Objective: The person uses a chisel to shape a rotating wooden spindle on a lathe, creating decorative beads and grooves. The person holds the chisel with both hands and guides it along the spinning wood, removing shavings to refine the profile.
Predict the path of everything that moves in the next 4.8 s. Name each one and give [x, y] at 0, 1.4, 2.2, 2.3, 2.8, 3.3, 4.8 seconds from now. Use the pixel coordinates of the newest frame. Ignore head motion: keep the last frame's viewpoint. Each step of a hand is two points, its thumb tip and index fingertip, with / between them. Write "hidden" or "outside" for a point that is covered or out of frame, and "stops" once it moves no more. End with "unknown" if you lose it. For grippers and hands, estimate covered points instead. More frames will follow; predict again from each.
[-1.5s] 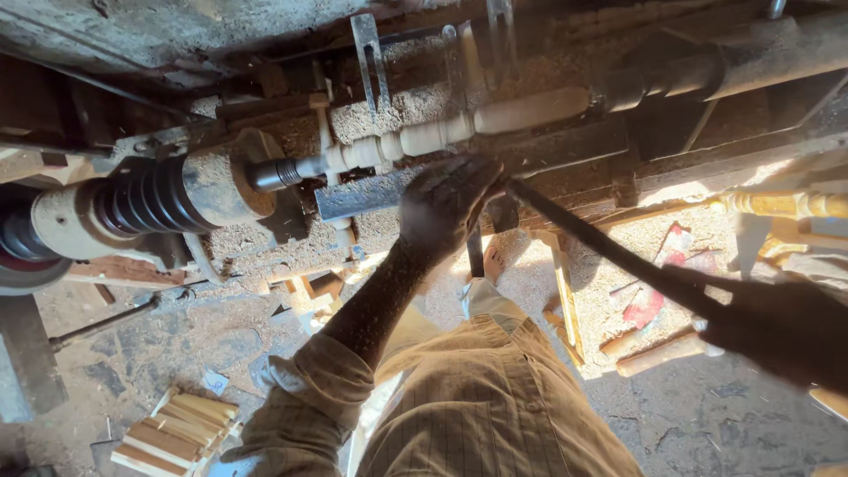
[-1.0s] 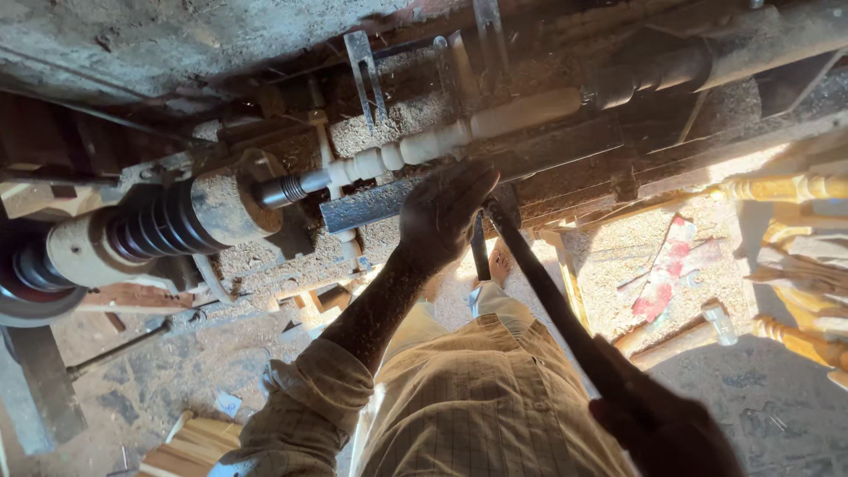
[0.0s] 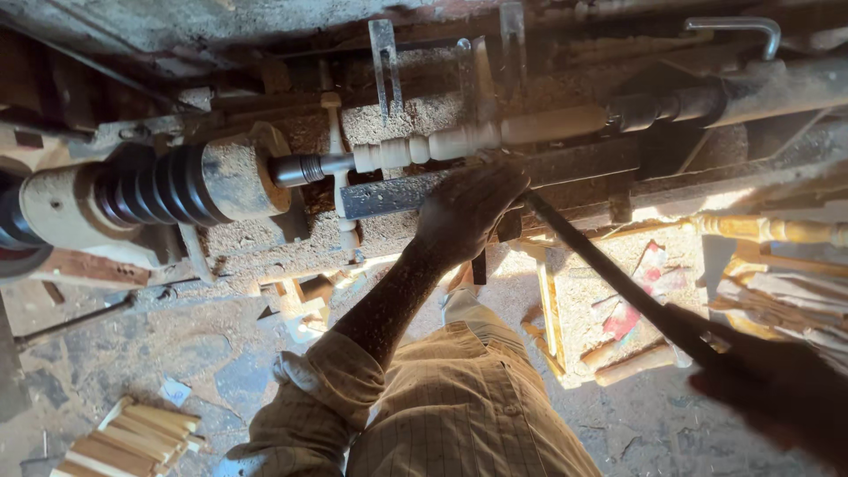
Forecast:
long dark metal chisel: [607, 269] [506, 312] [501, 306] [503, 307] [565, 270] [501, 307] [492, 305]
left hand: [513, 200]/[525, 184] [491, 210]/[514, 189] [483, 202]/[507, 190] [485, 201]/[508, 189] [496, 189]/[512, 173] [486, 200]/[508, 182] [491, 199]/[516, 179]
right hand: [700, 386]/[693, 352] [495, 409]/[535, 359] [494, 409]/[530, 355] [499, 408]/[536, 355] [618, 371]/[613, 314] [490, 410]/[529, 353] [471, 416]/[515, 351]

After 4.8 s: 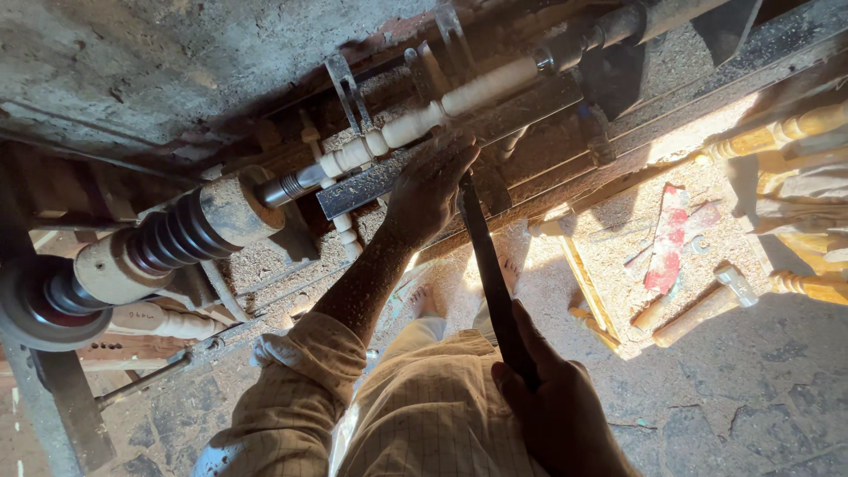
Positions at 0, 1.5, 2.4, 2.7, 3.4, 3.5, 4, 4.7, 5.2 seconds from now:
long dark metal chisel: [489, 265] [511, 258] [501, 265] [498, 263] [495, 262] [494, 261] [497, 252] [523, 240] [556, 208]
right hand: [494, 369]/[523, 302] [535, 363]/[546, 290] [514, 373]/[540, 304] [511, 374]/[538, 305] [500, 368]/[529, 301] [497, 366]/[529, 300] [505, 362]/[533, 293] [567, 341]/[566, 267] [651, 284]/[629, 234]

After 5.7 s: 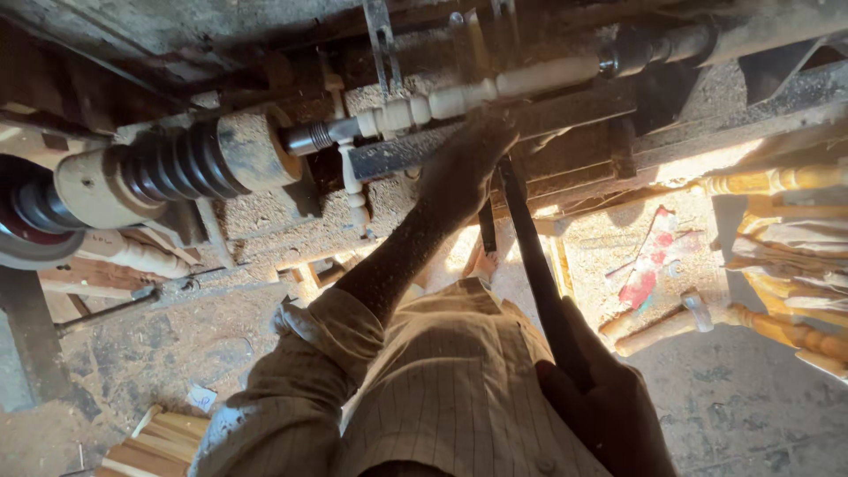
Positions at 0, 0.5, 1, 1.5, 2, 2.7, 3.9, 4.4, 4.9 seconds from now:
long dark metal chisel: [533, 254] [599, 213] [552, 225] [562, 210] [563, 203] [547, 212] [579, 210] [557, 247] [589, 218]
left hand: [491, 150]/[515, 132] [513, 153]/[518, 128] [489, 163]/[503, 138] [481, 153]/[494, 129] [474, 152]/[485, 122] [470, 156]/[478, 126] [491, 165]/[495, 137] [495, 163]/[513, 143] [503, 157]/[509, 136]
right hand: [540, 366]/[573, 301] [675, 299]/[668, 241] [613, 336]/[618, 270] [642, 311]/[638, 251] [645, 297]/[631, 234] [618, 315]/[612, 255] [655, 292]/[648, 242] [600, 358]/[614, 295] [676, 318]/[658, 262]

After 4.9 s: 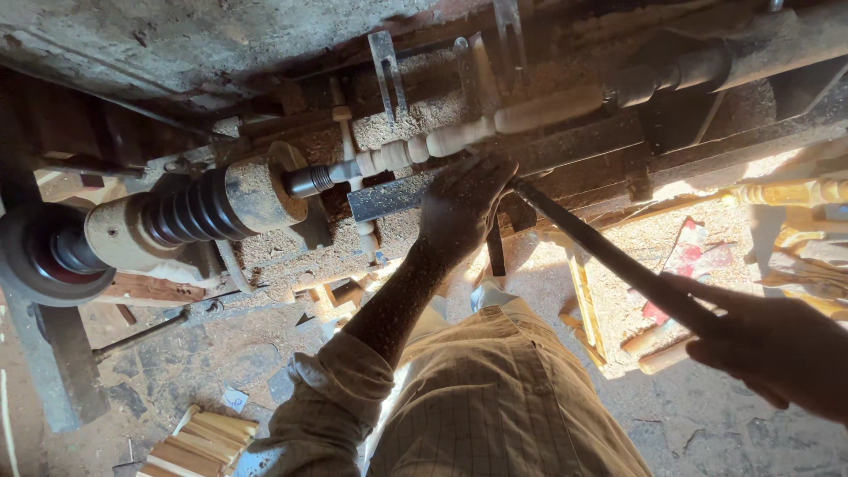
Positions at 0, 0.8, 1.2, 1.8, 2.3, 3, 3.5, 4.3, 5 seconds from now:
long dark metal chisel: [600, 245] [549, 284] [588, 251] [551, 280] [536, 296] [525, 293] [529, 291] [549, 274] [555, 262]
left hand: [509, 185]/[514, 166] [495, 195]/[513, 172] [505, 185]/[513, 163] [499, 186]/[517, 163] [504, 193]/[527, 174] [502, 196]/[519, 171] [503, 196]/[519, 168] [507, 190]/[524, 160] [513, 191]/[531, 160]
right hand: [695, 350]/[678, 288] [572, 399]/[595, 326] [675, 363]/[669, 298] [580, 396]/[605, 340] [537, 418]/[575, 358] [529, 399]/[558, 333] [536, 394]/[563, 327] [578, 390]/[584, 320] [590, 383]/[590, 312]

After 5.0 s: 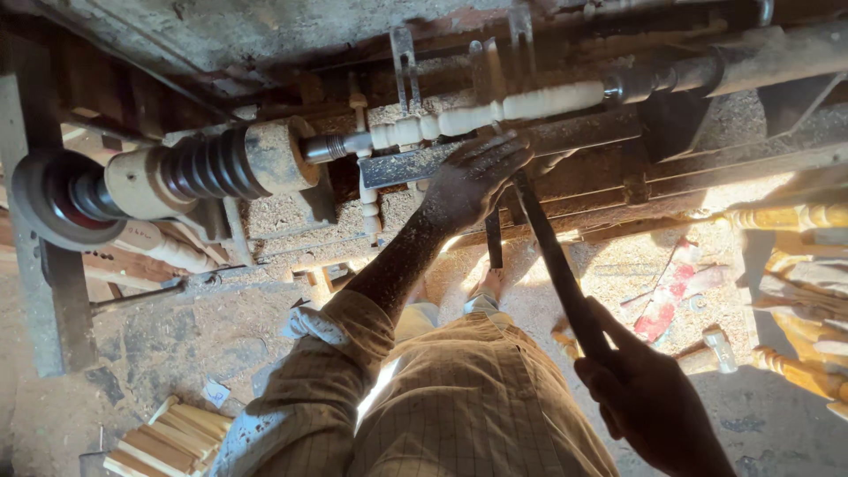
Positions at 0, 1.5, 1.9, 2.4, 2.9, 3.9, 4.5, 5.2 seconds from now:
long dark metal chisel: [551, 252] [514, 251] [498, 254] [507, 261] [494, 276] [548, 209] [541, 205] [524, 248]
left hand: [515, 185]/[534, 155] [460, 188]/[469, 162] [445, 184]/[455, 155] [453, 183]/[468, 160] [450, 187]/[469, 164] [441, 171]/[452, 146] [452, 168]/[449, 146] [459, 181]/[467, 156]
right hand: [578, 368]/[582, 302] [559, 357]/[558, 294] [541, 364]/[545, 298] [536, 375]/[550, 311] [512, 392]/[538, 336] [633, 280]/[613, 228] [631, 271]/[613, 226] [575, 350]/[579, 295]

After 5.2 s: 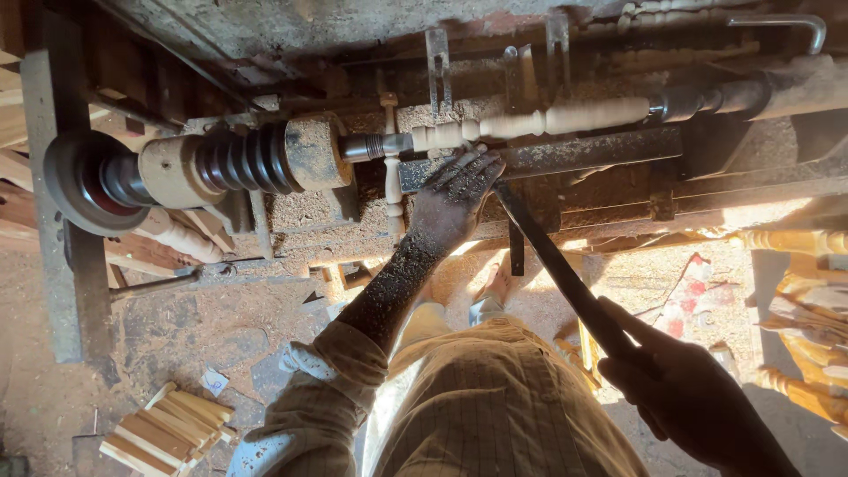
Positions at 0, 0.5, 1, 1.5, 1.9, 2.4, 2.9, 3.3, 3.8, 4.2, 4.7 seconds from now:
long dark metal chisel: [553, 260] [519, 283] [540, 276] [548, 271] [555, 265] [563, 261] [547, 283] [525, 285] [516, 287] [527, 278] [617, 267]
left hand: [488, 187]/[500, 163] [490, 201]/[500, 174] [499, 201]/[511, 176] [500, 197]/[509, 170] [499, 190]/[505, 165] [502, 193]/[506, 165] [503, 200]/[511, 171] [493, 196]/[509, 172] [487, 189]/[508, 170] [504, 202]/[516, 177] [574, 193]/[593, 168]
right hand: [601, 365]/[604, 310] [534, 394]/[558, 330] [568, 384]/[583, 329] [585, 379]/[599, 325] [600, 363]/[606, 314] [616, 361]/[622, 309] [577, 391]/[592, 336] [544, 397]/[564, 338] [513, 385]/[547, 325] [539, 390]/[567, 325] [651, 378]/[670, 338]

